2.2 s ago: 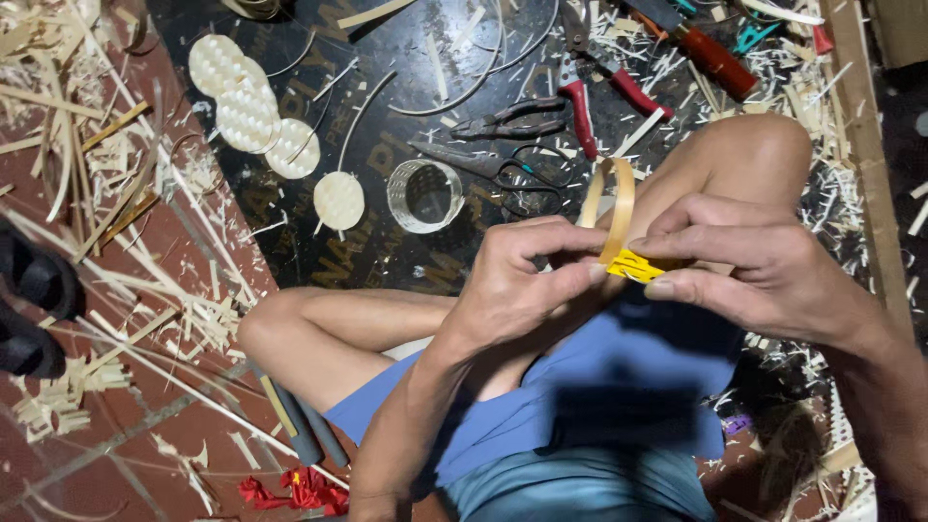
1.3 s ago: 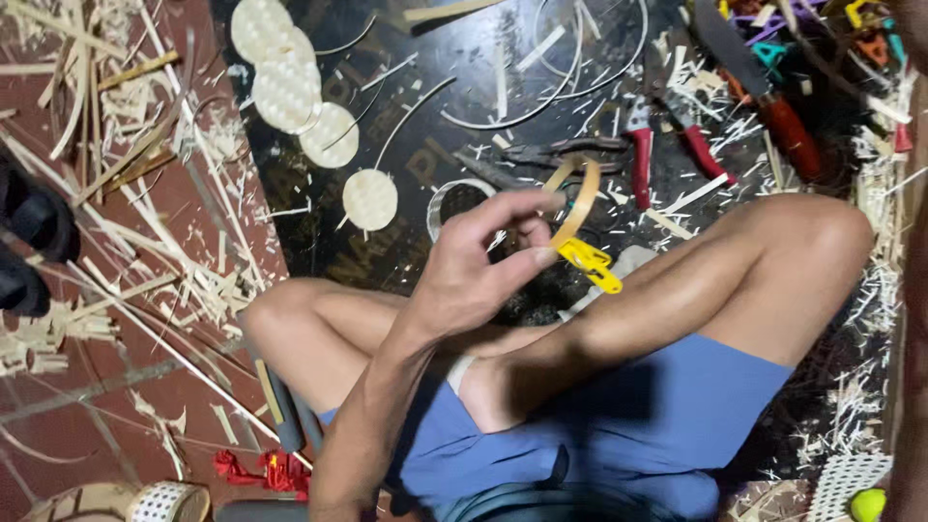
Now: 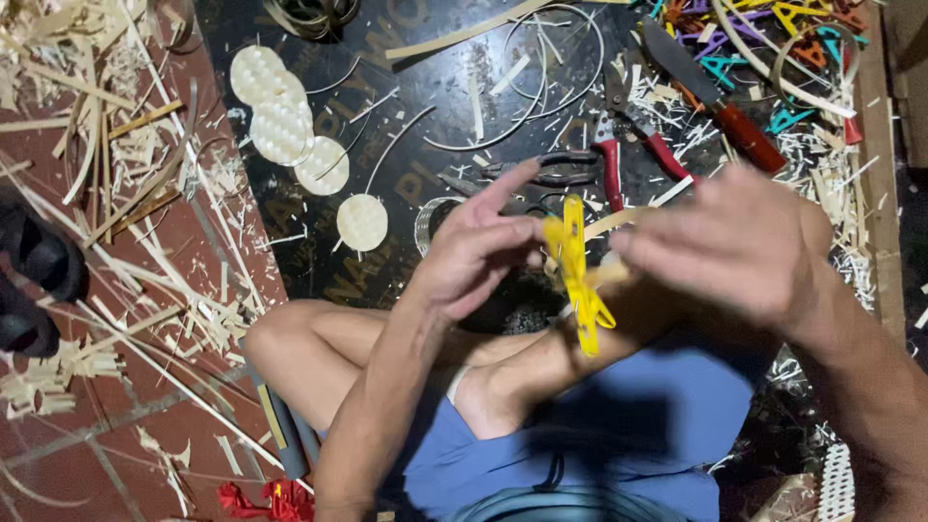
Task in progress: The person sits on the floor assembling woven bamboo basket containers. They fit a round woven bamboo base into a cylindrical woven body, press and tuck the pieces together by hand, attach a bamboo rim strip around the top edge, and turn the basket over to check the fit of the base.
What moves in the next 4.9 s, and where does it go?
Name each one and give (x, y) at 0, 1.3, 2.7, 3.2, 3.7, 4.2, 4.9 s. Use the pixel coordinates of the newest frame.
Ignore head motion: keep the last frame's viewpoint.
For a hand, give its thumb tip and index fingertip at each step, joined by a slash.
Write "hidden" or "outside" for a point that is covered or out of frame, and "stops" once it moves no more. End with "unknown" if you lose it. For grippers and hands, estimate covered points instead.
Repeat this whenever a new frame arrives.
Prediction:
woven bamboo basket body: (432, 225) (432, 225) (432, 225) (432, 225) (458, 220) (472, 223) (473, 231)
bamboo rim ring: hidden hidden (544, 309) (492, 321) (506, 280) (484, 236) (468, 242)
left hand: (528, 222)/(536, 158) (501, 297)/(513, 277) (490, 339)/(498, 328) (471, 309)/(466, 282) (444, 185)/(439, 161) (437, 236)/(434, 220) (440, 234)/(431, 209)
right hand: (642, 258)/(625, 238) (792, 84)/(795, 85) (584, 253)/(550, 284) (512, 294)/(500, 279) (518, 256)/(515, 249) (506, 212)/(501, 199) (491, 218)/(486, 199)

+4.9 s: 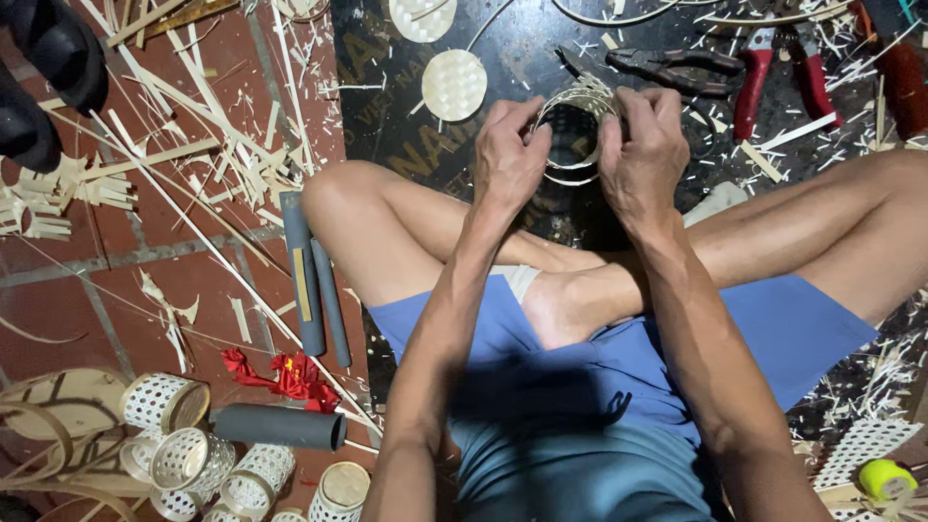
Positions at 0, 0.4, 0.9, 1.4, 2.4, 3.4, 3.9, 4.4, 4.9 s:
left hand: (544, 125)/(540, 95) (556, 120)/(546, 118) (556, 107)/(545, 71) (553, 94)/(568, 98) (545, 142)/(540, 128) (554, 103)/(553, 101) (560, 90)/(559, 92) (564, 97)/(562, 91) (564, 100)/(563, 94)
right hand: (613, 116)/(619, 91) (608, 95)/(612, 81) (604, 94)/(608, 80) (605, 89)/(608, 84) (620, 118)/(616, 118) (610, 114)/(619, 89) (616, 106)/(618, 86) (601, 97)/(606, 85) (603, 99)/(605, 88)

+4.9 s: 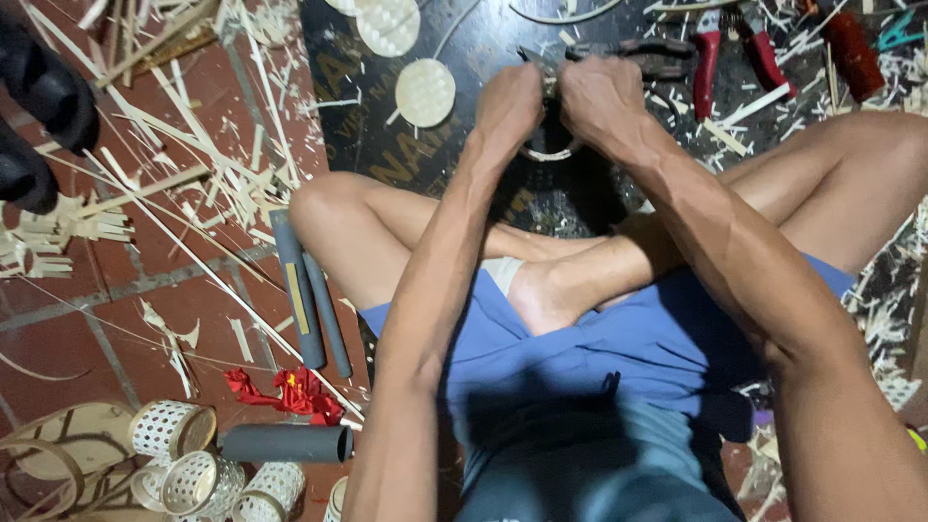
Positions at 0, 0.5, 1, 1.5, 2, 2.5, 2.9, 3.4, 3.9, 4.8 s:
woven bamboo basket body: (550, 123) (551, 141) (543, 144) (544, 147) (545, 158) (540, 159) (542, 159) (542, 160) (542, 164) (532, 136)
bamboo rim ring: (550, 125) (552, 143) (543, 146) (544, 148) (545, 160) (540, 161) (542, 161) (542, 162) (542, 166) (532, 137)
left hand: (533, 96)/(532, 91) (519, 134)/(516, 93) (517, 133)/(514, 115) (516, 126)/(516, 125) (529, 120)/(527, 126) (513, 158)/(510, 147) (512, 146)/(509, 141) (529, 142)/(521, 126) (513, 165)/(506, 153) (518, 172)/(498, 136)
right hand: (568, 91)/(569, 80) (574, 127)/(574, 91) (568, 127)/(572, 109) (568, 138)/(576, 107) (557, 124)/(562, 114) (558, 130)/(562, 123) (563, 128)/(564, 117) (558, 132)/(558, 123) (569, 156)/(573, 151) (566, 138)/(564, 117)

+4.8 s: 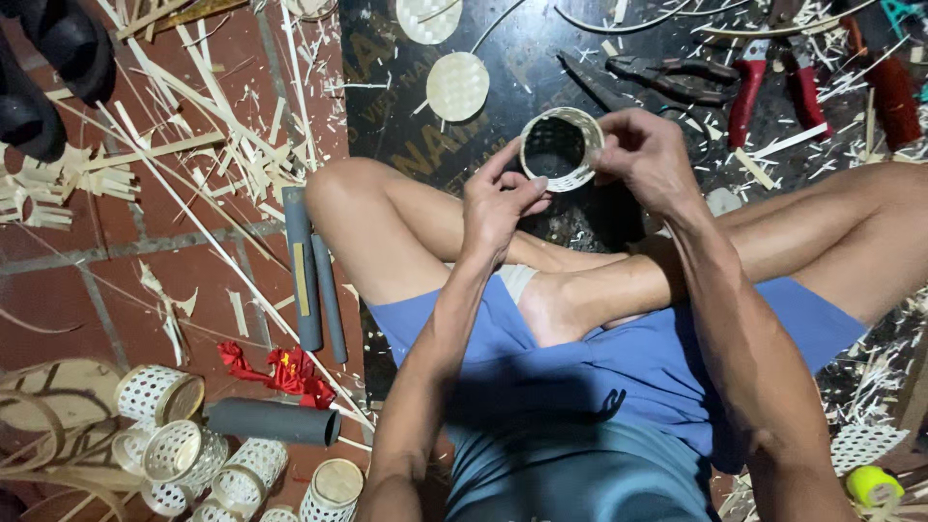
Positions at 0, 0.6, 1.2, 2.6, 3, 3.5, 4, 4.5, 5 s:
woven bamboo basket body: (561, 149) (557, 148) (556, 146) (555, 136) (555, 136) (557, 151) (573, 174) (562, 171) (538, 142)
bamboo rim ring: (561, 151) (557, 148) (556, 146) (555, 139) (555, 139) (557, 153) (573, 175) (562, 173) (558, 167)
thin curved bamboo strip: (496, 22) (496, 22) (496, 22) (547, 115) (657, 100) (744, 122) (707, 120) (726, 120) (706, 70)
left hand: (541, 182)/(524, 143) (527, 176)/(524, 169) (518, 170)/(518, 163) (445, 89)/(463, 72) (471, 132)/(486, 116) (524, 129)/(525, 112) (560, 162)/(562, 141) (565, 231)/(577, 205) (513, 157)/(516, 140)
right hand: (594, 154)/(594, 132) (566, 45)/(578, 33) (572, 26)/(578, 21) (663, 115)/(665, 107) (759, 97)/(748, 95) (883, 132)/(854, 134) (830, 146)/(796, 144) (842, 144)/(808, 143) (737, 136)/(726, 133)

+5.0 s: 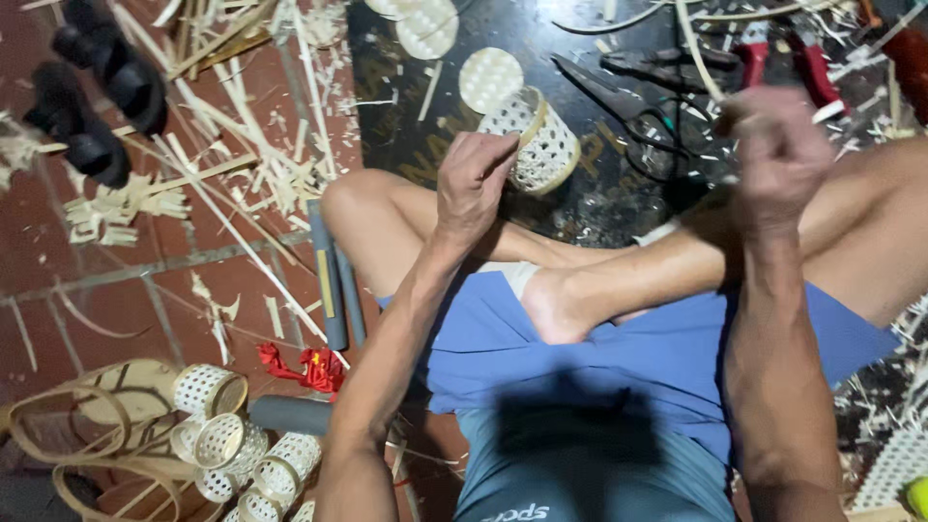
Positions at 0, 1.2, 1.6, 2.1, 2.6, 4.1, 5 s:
thin curved bamboo strip: (696, 52) (725, 134) (715, 90) (618, 173) (558, 125) (542, 126) (545, 121)
left hand: (511, 156)/(513, 139) (484, 162)/(481, 141) (515, 145)/(514, 134) (448, 176)/(463, 155) (537, 213)/(542, 199) (529, 200)/(534, 198) (524, 196)/(521, 196)
right hand: (743, 118)/(732, 117) (883, 116)/(850, 121) (855, 100)/(810, 102) (792, 101)/(751, 124) (597, 214)/(601, 196) (582, 210)/(578, 197) (563, 205)/(563, 188)

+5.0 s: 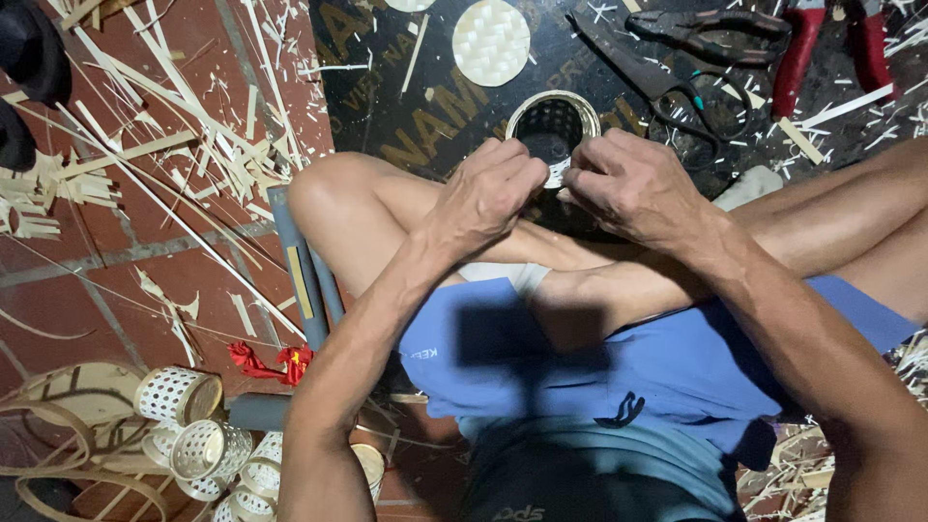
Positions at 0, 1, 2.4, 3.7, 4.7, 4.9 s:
thin curved bamboo strip: (554, 94) (545, 101) (522, 112) (550, 98) (557, 130) (554, 121)
left hand: (529, 186)/(527, 188) (529, 196)/(525, 196) (528, 186)/(557, 181) (539, 190)/(558, 180) (548, 207)/(537, 205) (548, 201)/(541, 193)
right hand: (574, 196)/(574, 178) (587, 175)/(563, 175) (548, 123)/(554, 91) (589, 189)/(590, 171) (582, 189)/(607, 177) (589, 183)/(603, 171)

